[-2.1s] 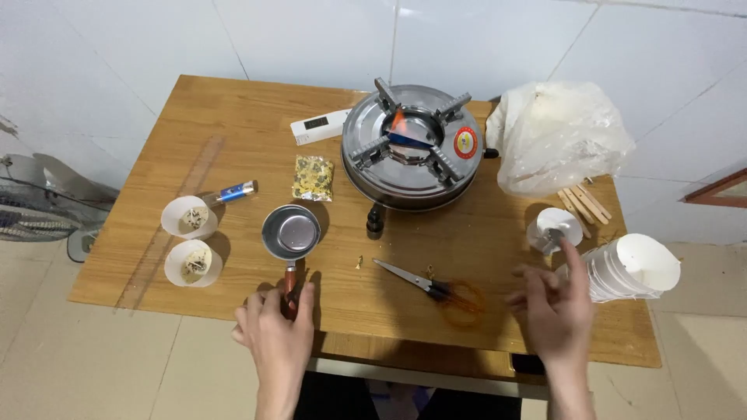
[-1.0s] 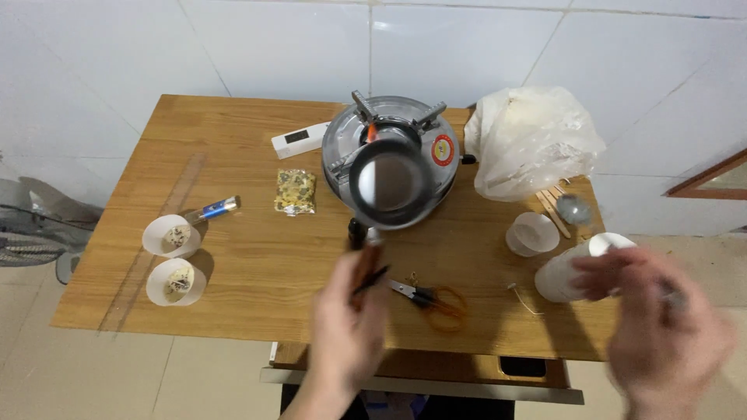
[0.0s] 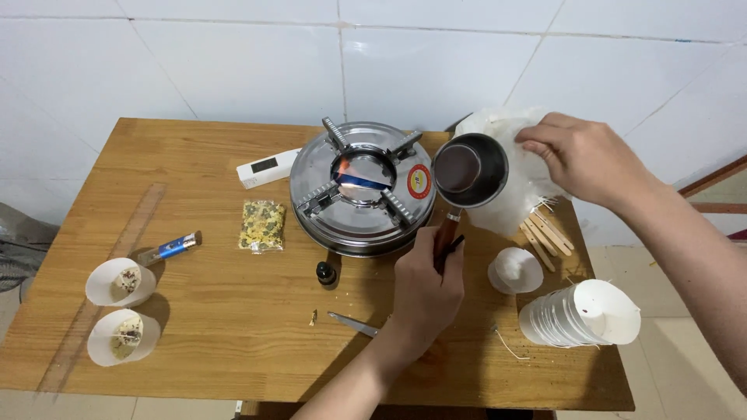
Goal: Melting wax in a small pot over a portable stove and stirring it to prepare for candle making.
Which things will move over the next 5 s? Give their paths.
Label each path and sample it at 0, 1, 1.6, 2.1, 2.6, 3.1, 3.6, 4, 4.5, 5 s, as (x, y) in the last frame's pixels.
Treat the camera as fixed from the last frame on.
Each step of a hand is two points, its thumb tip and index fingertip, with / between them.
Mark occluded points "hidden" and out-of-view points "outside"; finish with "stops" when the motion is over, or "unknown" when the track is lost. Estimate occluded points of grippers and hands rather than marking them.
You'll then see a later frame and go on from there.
small steel pot with wooden handle: (469, 175) (471, 177) (470, 177) (500, 181) (464, 166) (466, 169) (470, 171) (481, 174) (488, 175) (482, 183)
long metal spoon: hidden hidden (547, 148) (558, 145) (534, 161) (527, 173) (522, 182) (534, 185) (548, 190) (584, 187)
left hand: (458, 246)/(453, 241) (461, 248)/(454, 245) (461, 246)/(455, 247) (480, 248)/(492, 234) (459, 230)/(471, 210) (462, 234)/(464, 198) (462, 238)/(453, 198) (467, 244)/(464, 205) (469, 245)/(467, 206) (470, 244)/(471, 242)
right hand: (527, 144)/(519, 142) (517, 148)/(515, 153) (551, 135)/(540, 151) (553, 136)/(547, 154) (550, 144)/(545, 160) (508, 175)/(502, 194) (529, 173)/(515, 179) (543, 176)/(536, 178) (564, 180)/(551, 185) (611, 170)/(602, 177)

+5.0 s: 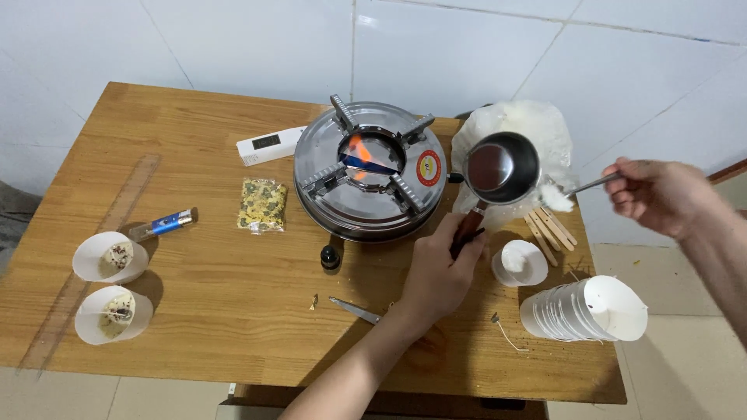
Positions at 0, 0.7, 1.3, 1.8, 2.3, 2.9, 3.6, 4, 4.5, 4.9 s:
small steel pot with wooden handle: (500, 173) (505, 205) (507, 206) (507, 205) (485, 180) (488, 182) (487, 183) (487, 183) (414, 194) (276, 139)
long metal spoon: (591, 184) (559, 178) (553, 191) (570, 188) (601, 211) (543, 246) (544, 242) stops
left hand: (483, 236)/(484, 233) (482, 249)/(465, 274) (479, 251)/(463, 274) (479, 251)/(453, 274) (466, 237)/(459, 259) (466, 238)/(459, 261) (466, 237)/(451, 263) (464, 242)/(448, 268) (393, 269)/(397, 285) (270, 227)/(269, 262)
right hand: (620, 168)/(610, 175) (587, 164)/(577, 176) (586, 178)/(575, 189) (601, 170)/(584, 181) (628, 179)/(615, 200) (565, 225)/(555, 227) (571, 219)/(563, 225) outside/(727, 163) (470, 224)/(472, 213) (467, 182)/(473, 169)

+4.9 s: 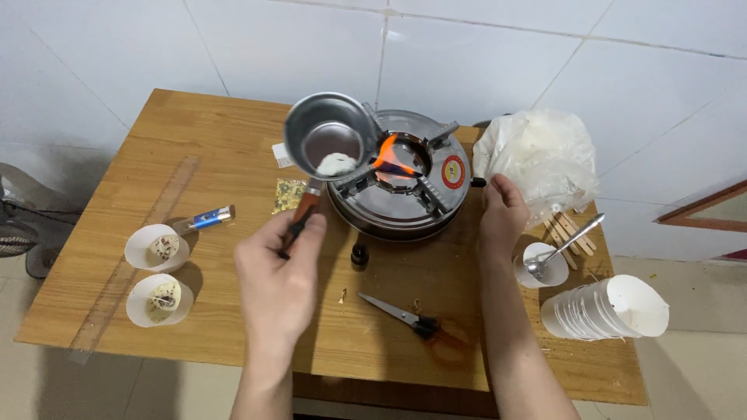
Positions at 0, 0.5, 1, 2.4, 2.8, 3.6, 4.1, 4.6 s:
small steel pot with wooden handle: (329, 142) (303, 161) (302, 162) (296, 164) (295, 165) (295, 164) (307, 159) (307, 162)
left hand: (320, 221)/(319, 252) (298, 231)/(286, 272) (296, 233)/(289, 270) (290, 237)/(277, 278) (290, 238)/(277, 279) (289, 238)/(275, 279) (297, 233)/(305, 251) (298, 236)/(306, 251)
right hand: (490, 189)/(496, 177) (480, 191)/(481, 178) (485, 189)/(482, 176) (481, 182)/(475, 177) (482, 180)/(473, 176) (483, 177)/(469, 182) (485, 182)/(466, 188) (480, 176)/(467, 183)

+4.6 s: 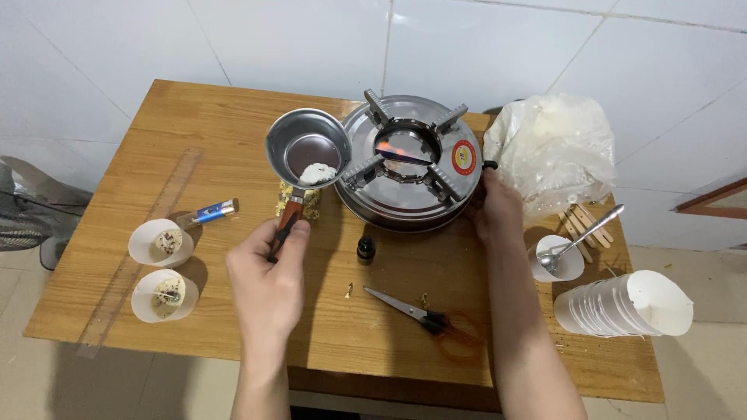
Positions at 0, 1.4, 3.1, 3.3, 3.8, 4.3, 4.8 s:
small steel pot with wooden handle: (307, 154) (376, 105) (387, 120) (394, 122) (401, 130) stops
long metal spoon: (581, 236) (581, 236) (617, 157) (556, 107) (470, 84) (449, 97) (485, 78)
left hand: (299, 231)/(308, 246) (338, 158)/(349, 149) (345, 158)/(339, 155) (349, 157)/(345, 150) (353, 160)/(350, 150) (354, 161)/(345, 158) (353, 160)/(345, 157)
right hand: (489, 166)/(475, 172) (679, 200)/(679, 189) (736, 181)/(696, 211) (626, 112)/(648, 133) (516, 90)/(519, 101) (487, 103)/(493, 109) (545, 84)/(545, 92)

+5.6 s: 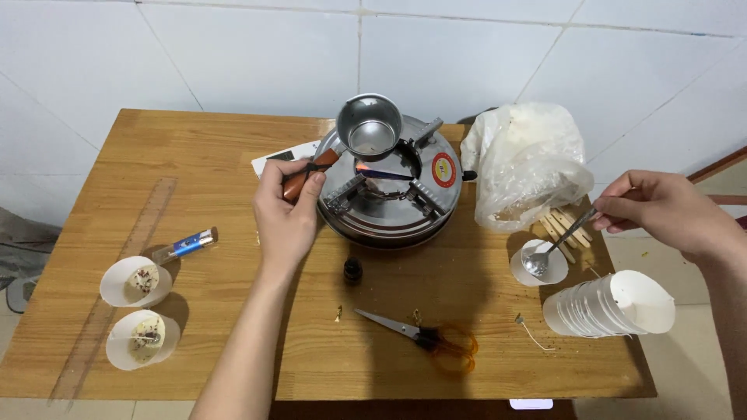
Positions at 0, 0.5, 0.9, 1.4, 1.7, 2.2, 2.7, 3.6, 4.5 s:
small steel pot with wooden handle: (365, 129) (366, 129) (365, 129) (368, 133) (370, 133) (370, 134) (370, 137) (380, 146) (380, 147)
glass dropper with black cap: (351, 267) (351, 267) (351, 267) (354, 261) (355, 261) (366, 248) (390, 231) (416, 116) (420, 110)
left hand: (319, 174)/(308, 167) (319, 174)/(309, 167) (319, 174)/(308, 167) (325, 175)/(312, 168) (325, 175)/(312, 169) (326, 175)/(313, 168) (325, 175)/(313, 167) (335, 180)/(323, 171) (335, 180)/(322, 171)
right hand: (600, 204)/(600, 209) (604, 211)/(595, 207) (652, 256)/(666, 242) (345, 269)/(349, 246) (345, 263)/(347, 252) (357, 252)/(355, 238) (404, 218)/(401, 220) (437, 99)/(431, 102) (439, 93)/(432, 98)

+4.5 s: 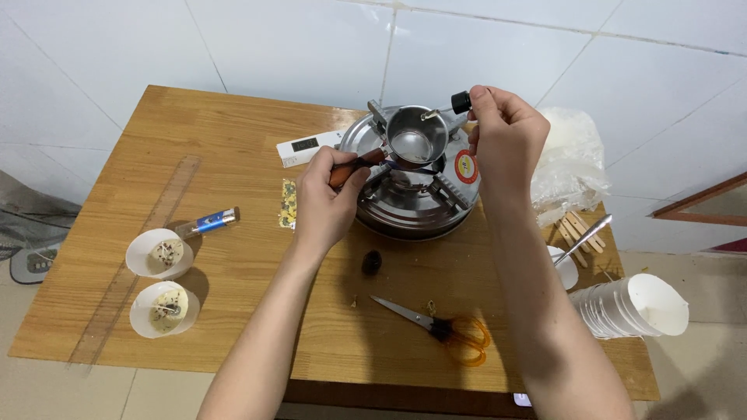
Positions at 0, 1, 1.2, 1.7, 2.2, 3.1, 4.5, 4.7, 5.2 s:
long metal spoon: (575, 245) (575, 245) (575, 245) (575, 245) (575, 245) (575, 245) (623, 118) (510, 113) (452, 116)
glass dropper with black cap: (455, 105) (457, 102) (457, 102) (455, 139) (396, 238) (374, 255) stops
right hand: (477, 89)/(468, 93) (482, 88)/(470, 92) (481, 87)/(470, 91) (480, 129)/(471, 141) (411, 226)/(410, 222) (613, 256)/(601, 250) (739, 95)/(707, 103) (580, 91)/(552, 104) (487, 88)/(474, 100)

